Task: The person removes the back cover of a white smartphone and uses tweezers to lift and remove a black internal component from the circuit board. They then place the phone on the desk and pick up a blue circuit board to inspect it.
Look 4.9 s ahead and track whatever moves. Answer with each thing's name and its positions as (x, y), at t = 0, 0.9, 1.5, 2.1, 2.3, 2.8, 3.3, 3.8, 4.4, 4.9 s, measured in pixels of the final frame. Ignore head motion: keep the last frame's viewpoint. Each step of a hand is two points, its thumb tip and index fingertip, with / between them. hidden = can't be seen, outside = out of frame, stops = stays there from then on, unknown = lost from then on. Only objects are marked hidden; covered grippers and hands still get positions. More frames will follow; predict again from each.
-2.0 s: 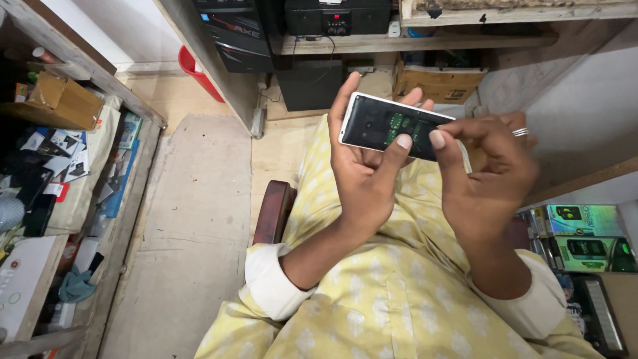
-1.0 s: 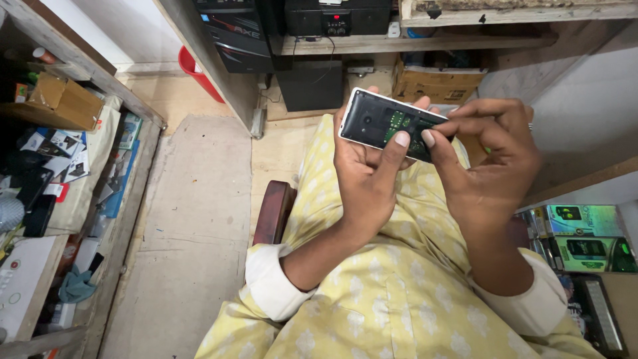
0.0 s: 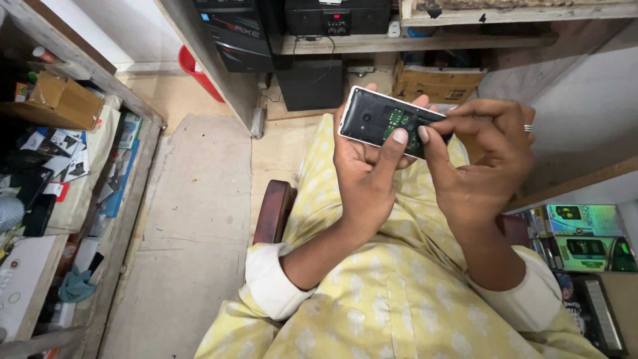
white phone with exposed black interior: (397, 124) (391, 125) (397, 130) (376, 112) (378, 115) (395, 121) (403, 134) (407, 134) (412, 150) (426, 163)
left hand: (401, 129)/(374, 91) (407, 135)/(374, 92) (411, 139)/(376, 92) (389, 120)/(353, 70) (391, 123)/(360, 75) (405, 129)/(378, 73) (409, 141)/(386, 88) (398, 132)/(397, 90) (397, 130)/(428, 135) (404, 141)/(428, 159)
right hand: (421, 131)/(435, 125) (412, 140)/(431, 140) (416, 135)/(470, 109) (424, 142)/(417, 131) (421, 143)/(416, 132) (449, 138)/(437, 135) (432, 182)/(434, 163) (419, 190)/(434, 159) (418, 178)/(425, 160) (410, 197)/(435, 185)

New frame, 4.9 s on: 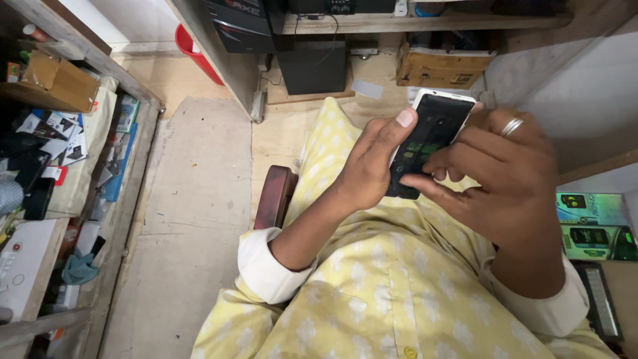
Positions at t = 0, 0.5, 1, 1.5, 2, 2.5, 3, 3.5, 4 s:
white phone with exposed black interior: (426, 146) (423, 143) (402, 129) (403, 127) (397, 107) (396, 95) (383, 75) (399, 67) (423, 58)
left hand: (401, 120)/(428, 142) (405, 137)/(419, 118) (379, 83)/(440, 91) (381, 89)/(413, 100) (374, 58)/(437, 70) (371, 45)/(438, 51) (353, 30)/(416, 27) (371, 40)/(411, 84) (399, 19)/(437, 67)
right hand: (407, 185)/(436, 170) (402, 182)/(436, 168) (401, 177)/(390, 160) (403, 169)/(387, 152) (416, 158)/(395, 133) (416, 139)/(401, 121) (404, 96)/(426, 40) (397, 104)/(407, 57) (423, 98)/(430, 46)

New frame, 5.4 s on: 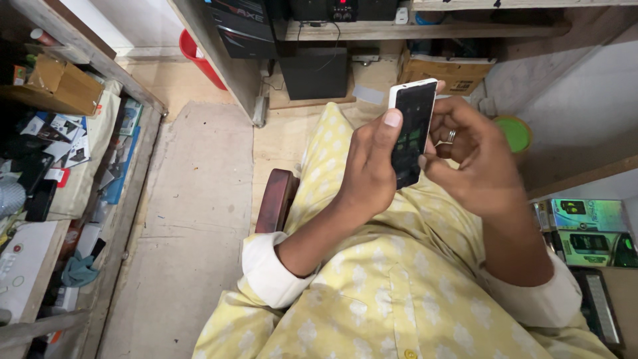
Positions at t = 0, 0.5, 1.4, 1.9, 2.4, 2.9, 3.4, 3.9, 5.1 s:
white phone with exposed black interior: (412, 135) (417, 127) (399, 137) (386, 151) (373, 154) (371, 156) (368, 158) (394, 162) (498, 122)
left hand: (388, 111)/(431, 109) (397, 101)/(433, 126) (375, 113)/(420, 98) (360, 123)/(414, 110) (350, 130)/(393, 115) (347, 134)/(392, 119) (346, 130)/(390, 126) (358, 128)/(402, 136) (496, 104)/(496, 94)
right hand: (415, 157)/(420, 118) (416, 151)/(425, 110) (403, 161)/(408, 117) (384, 179)/(398, 136) (362, 175)/(379, 138) (365, 174)/(380, 140) (381, 167)/(384, 148) (401, 146)/(406, 128) (500, 97)/(488, 86)

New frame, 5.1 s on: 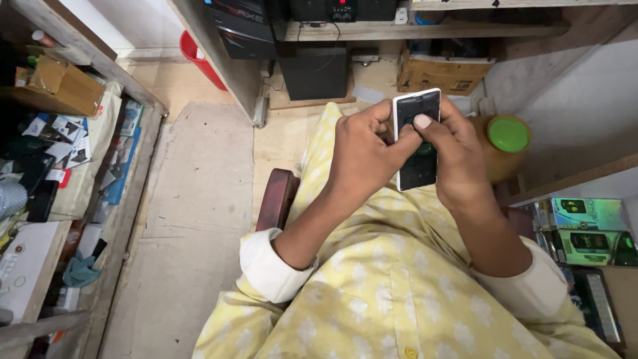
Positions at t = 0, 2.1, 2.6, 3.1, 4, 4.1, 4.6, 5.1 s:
white phone with exposed black interior: (418, 141) (440, 118) (441, 122) (412, 163) (392, 186) (396, 186) (398, 190) (395, 193)
metal tweezers: hidden hidden hidden (592, 111) (474, 189) (479, 191) (473, 201) (476, 200)
left hand: (411, 126)/(413, 117) (428, 79)/(446, 78) (426, 84)/(446, 83) (403, 125)/(421, 118) (386, 152)/(405, 133) (389, 154)/(408, 135) (391, 157)/(410, 134) (390, 159)/(410, 139)

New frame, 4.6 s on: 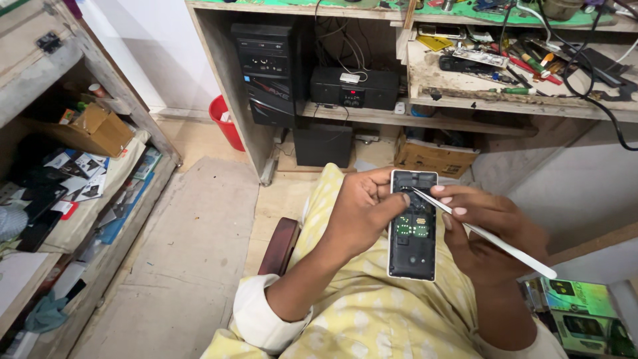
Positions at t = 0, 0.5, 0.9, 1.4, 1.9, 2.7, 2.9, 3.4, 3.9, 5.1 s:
white phone with exposed black interior: (413, 224) (410, 227) (410, 225) (407, 224) (403, 223) (403, 221) (404, 223) (404, 225) (403, 224) (420, 244)
metal tweezers: (480, 231) (484, 232) (480, 227) (476, 231) (466, 234) (472, 226) (470, 227) (468, 230) (466, 234) (464, 234)
left hand: (406, 197)/(423, 180) (405, 200)/(423, 184) (404, 199)/(421, 183) (403, 198)/(418, 183) (399, 198)/(414, 185) (399, 196)/(415, 183) (400, 198)/(416, 184) (399, 198)/(416, 185) (399, 198)/(416, 185) (414, 225)/(419, 224)
right hand: (445, 213)/(460, 207) (449, 214)/(462, 208) (447, 208)/(457, 204) (439, 209)/(452, 209) (435, 211)/(446, 212) (436, 208)/(447, 207) (439, 208)/(450, 207) (434, 208)/(447, 209) (432, 211)/(444, 212) (454, 240)/(462, 237)

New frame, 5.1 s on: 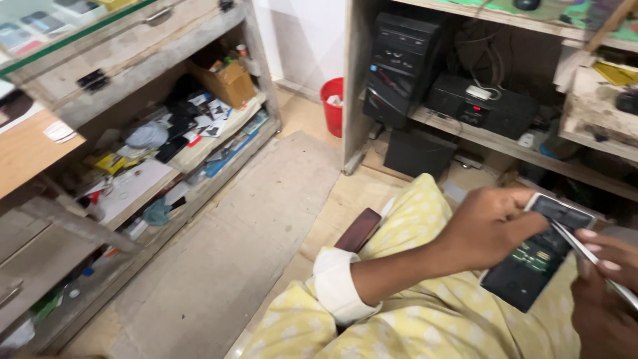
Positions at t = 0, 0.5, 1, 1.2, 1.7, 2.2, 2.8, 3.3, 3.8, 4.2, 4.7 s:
white phone with exposed black interior: (536, 253) (533, 265) (541, 265) (544, 268) (541, 269) (541, 270) (537, 270) (520, 280) (499, 290) (508, 300) (505, 301)
metal tweezers: (601, 265) (587, 253) (575, 243) (586, 256) (589, 266) (594, 268) (599, 279) (593, 312) (580, 336) (592, 345) (598, 349)
left hand: (545, 224)/(550, 226) (543, 232)/(550, 234) (545, 241)/(551, 241) (546, 244)/(552, 248) (541, 247)/(538, 255) (544, 248)/(550, 251) (540, 249)/(546, 254) (526, 252)/(533, 257) (508, 262)/(525, 258) (503, 274)/(531, 264) (508, 274)/(534, 269)

